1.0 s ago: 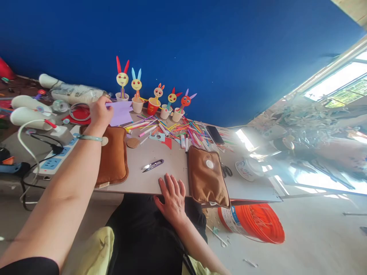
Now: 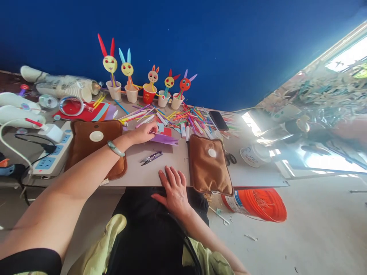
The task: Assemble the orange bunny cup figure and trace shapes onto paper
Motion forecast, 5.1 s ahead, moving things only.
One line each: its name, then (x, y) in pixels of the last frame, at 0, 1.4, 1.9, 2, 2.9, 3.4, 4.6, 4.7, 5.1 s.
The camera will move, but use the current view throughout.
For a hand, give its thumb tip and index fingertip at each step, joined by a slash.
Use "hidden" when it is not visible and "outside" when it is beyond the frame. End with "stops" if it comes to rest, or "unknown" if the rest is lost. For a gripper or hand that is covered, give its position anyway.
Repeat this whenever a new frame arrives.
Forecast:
purple paper sheet: (163, 139) (158, 147) (156, 149) (156, 148) (163, 146) stops
small dark thread snips: (151, 158) (151, 158) (151, 158) (151, 158) (151, 158) hidden (174, 162) stops
left hand: (153, 135)/(155, 133) (152, 140)/(149, 137) (149, 141)/(149, 133) (149, 141)/(149, 133) (151, 157)/(163, 147) (152, 160)/(164, 150) (152, 165)/(165, 152) (152, 165)/(165, 152) (155, 161)/(166, 152)
right hand: (153, 193)/(159, 172) (157, 171)/(161, 152) (155, 177)/(158, 158) (155, 176)/(158, 159) (159, 175)/(160, 159) (169, 179)/(173, 159) (182, 161)/(181, 162) (183, 162)/(181, 164) (184, 166)/(182, 165)

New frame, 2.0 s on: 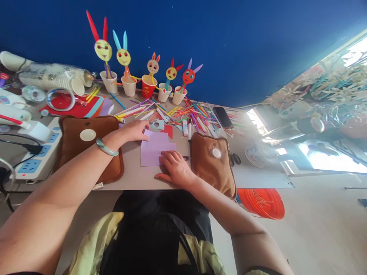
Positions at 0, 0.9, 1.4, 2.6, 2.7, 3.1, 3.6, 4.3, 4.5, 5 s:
purple paper sheet: (156, 148) (163, 146) (162, 148) stops
small dark thread snips: (186, 158) (186, 158) hidden (175, 163) (175, 165) (174, 165) (179, 157) (180, 159) (183, 156) (184, 156)
left hand: (148, 139)/(148, 130) (150, 157)/(163, 146) (151, 161)/(164, 150) (151, 166)/(165, 151) (151, 166)/(165, 151) (154, 162)/(166, 151) (150, 167)/(165, 150) stops
right hand: (154, 178)/(158, 159) (158, 176)/(159, 159) (169, 181)/(174, 159) (184, 162)/(182, 163) (185, 163)/(182, 164) (186, 167)/(184, 166) (184, 163)/(185, 162) (185, 165)/(185, 163) (187, 162)/(187, 158) (185, 161)/(184, 151)

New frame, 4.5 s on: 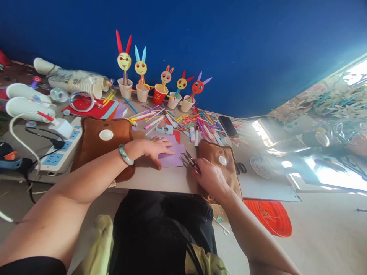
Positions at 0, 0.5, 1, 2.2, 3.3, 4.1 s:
purple paper sheet: (171, 153) (171, 154) (167, 155) (164, 156) (167, 156) (169, 150)
small dark thread snips: (191, 161) (192, 160) (189, 159) (187, 154) (191, 155) (185, 160)
left hand: (159, 169)/(173, 154) (159, 169)/(172, 155) (160, 164)/(168, 158) (159, 162)/(167, 155) (161, 166)/(169, 153) (165, 159)/(169, 153)
right hand: (194, 167)/(194, 163) (193, 166)/(191, 156) (190, 164)/(190, 160) (189, 160)/(189, 157) (190, 160)/(190, 149) (189, 165)/(187, 165)

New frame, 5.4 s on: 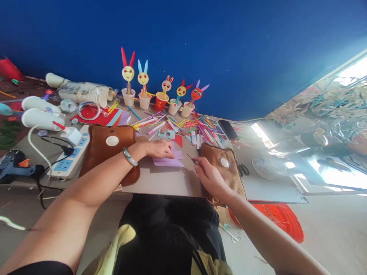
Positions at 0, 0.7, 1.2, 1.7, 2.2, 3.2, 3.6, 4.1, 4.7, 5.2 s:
purple paper sheet: (170, 156) (170, 160) (170, 160) (174, 152) (151, 99) (174, 138) (171, 148) (168, 150) stops
small dark thread snips: (193, 160) (188, 147) (189, 149) (190, 150) (190, 150) (190, 150) hidden hidden hidden hidden
left hand: (174, 158)/(168, 161) (166, 169)/(173, 159) (165, 167)/(174, 155) (165, 156)/(168, 155) (149, 106)/(144, 105) (167, 144)/(166, 143) (170, 158)/(172, 143) (169, 160)/(171, 133) stops
right hand: (196, 165)/(193, 162) (189, 152)/(190, 148) (166, 144)/(160, 142) (176, 174)/(169, 168) (189, 162)/(185, 160) (176, 121)/(175, 122) (134, 118)/(133, 117) (128, 118)/(128, 119) (109, 127)/(109, 123) (112, 108)/(112, 112)

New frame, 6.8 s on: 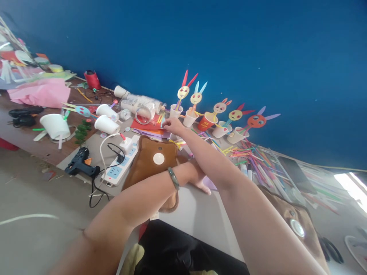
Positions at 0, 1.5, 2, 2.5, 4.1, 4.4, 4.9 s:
purple paper sheet: (209, 183) (209, 184) (208, 184) (208, 184) hidden (226, 170) (202, 123)
light blue paper sheet: hidden (155, 131) (151, 128) (147, 126) (211, 209) stops
right hand: (165, 127)/(162, 127) (156, 126)/(159, 129) unknown

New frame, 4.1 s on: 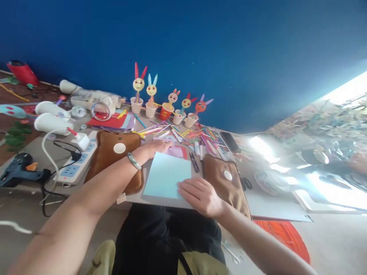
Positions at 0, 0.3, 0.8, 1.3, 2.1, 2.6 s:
purple paper sheet: hidden (175, 144) (149, 108) (134, 123) (135, 123) (127, 122)
right hand: (185, 192)/(177, 191) (187, 200)/(178, 198) (185, 200)/(177, 197) stops

